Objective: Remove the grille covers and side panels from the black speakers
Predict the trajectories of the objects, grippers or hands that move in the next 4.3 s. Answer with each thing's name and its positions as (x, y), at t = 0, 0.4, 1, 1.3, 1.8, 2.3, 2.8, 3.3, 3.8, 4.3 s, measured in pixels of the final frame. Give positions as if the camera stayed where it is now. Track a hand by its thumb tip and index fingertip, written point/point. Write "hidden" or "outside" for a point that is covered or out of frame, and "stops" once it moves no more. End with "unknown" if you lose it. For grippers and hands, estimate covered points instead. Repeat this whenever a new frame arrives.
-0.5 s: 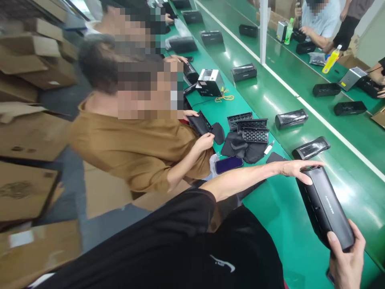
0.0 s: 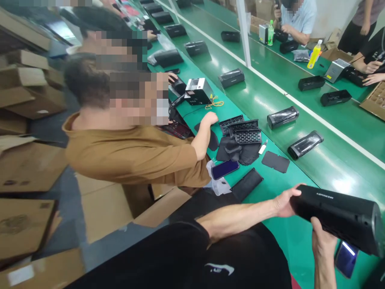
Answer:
black speaker: (337, 215) (314, 211) (315, 221) (315, 227) (315, 230) (304, 225) (312, 217) (294, 248) (298, 235) (317, 211)
left hand: (300, 192)/(307, 186) (310, 221)/(318, 186) (296, 212)/(302, 184) (296, 217)/(303, 188) (294, 216)/(300, 191) (294, 209)/(295, 191) (306, 196)/(302, 195) (261, 246)/(266, 255) (277, 230)/(286, 236) (305, 195)/(309, 187)
right hand: (318, 218)/(337, 207) (312, 232)/(331, 207) (324, 246)/(341, 230) (324, 250)/(339, 236) (323, 253)/(338, 237) (319, 236)/(321, 230) (320, 226)/(328, 221) (290, 272)/(307, 260) (301, 244)/(316, 233) (333, 203)/(330, 204)

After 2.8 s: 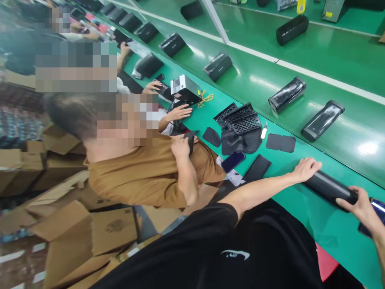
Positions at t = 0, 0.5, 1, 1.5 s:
black speaker: (329, 188) (314, 218) (316, 207) (333, 182)
left hand: (319, 169)/(315, 169) (282, 220)/(288, 226) (294, 205)/(304, 209) (317, 169)/(321, 160)
right hand: (339, 195)/(347, 189) (313, 238)/(328, 228) (320, 215)/(334, 203) (351, 171)/(348, 172)

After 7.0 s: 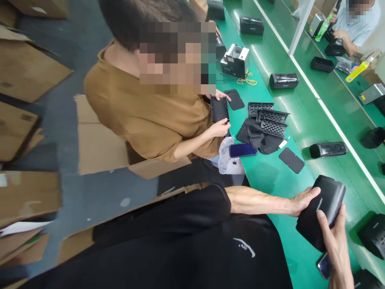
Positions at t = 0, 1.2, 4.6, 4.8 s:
black speaker: (324, 210) (326, 222) hidden hidden
black curved grille cover: (308, 223) (316, 230) hidden hidden
left hand: (318, 187)/(320, 191) (307, 193)/(313, 189) (286, 194)/(285, 194) (280, 196)/(280, 193)
right hand: (318, 214)/(340, 207) (318, 237)/(330, 225) unknown

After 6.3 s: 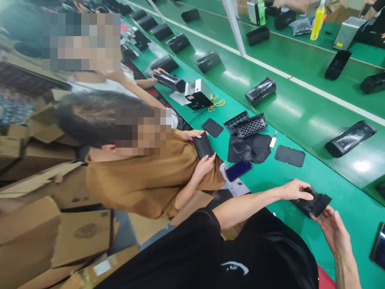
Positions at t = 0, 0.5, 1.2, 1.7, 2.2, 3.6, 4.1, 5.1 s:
black curved grille cover: (306, 202) (306, 198) (302, 200) (318, 210) (320, 210) (323, 210) (322, 209) (321, 204)
black fabric sheet: (319, 203) (305, 205) (302, 203) (319, 210) (321, 210) (323, 210) (323, 209) (323, 203)
left hand: (316, 203)/(315, 199) (295, 193)/(296, 192) (295, 186)/(291, 185) (307, 190)/(300, 186) (308, 190)/(302, 187) (304, 197)/(304, 187) (308, 191)/(305, 186) (309, 168)/(311, 185)
right hand: (332, 210)/(321, 205) (314, 205)/(314, 209) (319, 202)/(325, 206) (338, 216)/(342, 216) (343, 216)/(345, 216) (345, 216)/(348, 216) (345, 215)/(348, 215) (346, 198)/(340, 195)

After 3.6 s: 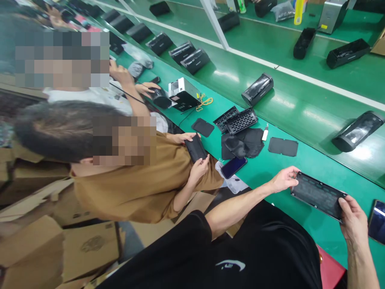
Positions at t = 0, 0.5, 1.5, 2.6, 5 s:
black speaker: hidden hidden outside (350, 125) (343, 190)
black curved grille cover: (318, 195) (318, 194) (316, 189) (295, 156) (327, 198)
black fabric sheet: (318, 195) (318, 194) (316, 189) (295, 156) hidden
left hand: (299, 185)/(299, 176) (302, 178)/(299, 175) (301, 156)/(305, 173) (284, 141)/(309, 150) (315, 166)/(327, 140)
right hand: (339, 198)/(343, 198) (339, 197)/(343, 197) (339, 181)/(334, 179) (346, 125)/(356, 123) unknown

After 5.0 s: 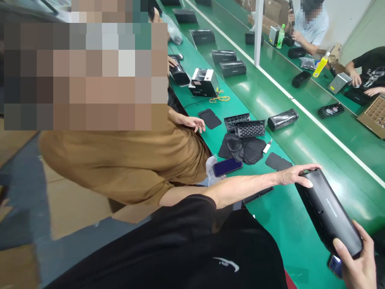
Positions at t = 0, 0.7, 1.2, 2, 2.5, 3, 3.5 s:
black speaker: (329, 213) (315, 211) (322, 220) (300, 226) (298, 238) hidden hidden
black curved grille cover: (259, 195) (259, 195) (259, 195) (259, 195) (259, 195) (259, 189) (287, 191)
left hand: (311, 188)/(322, 171) (313, 213)/(319, 186) (300, 204)/(309, 181) (296, 200)/(289, 198) (287, 200)/(283, 199) (256, 184)/(254, 187) (280, 185)/(276, 189)

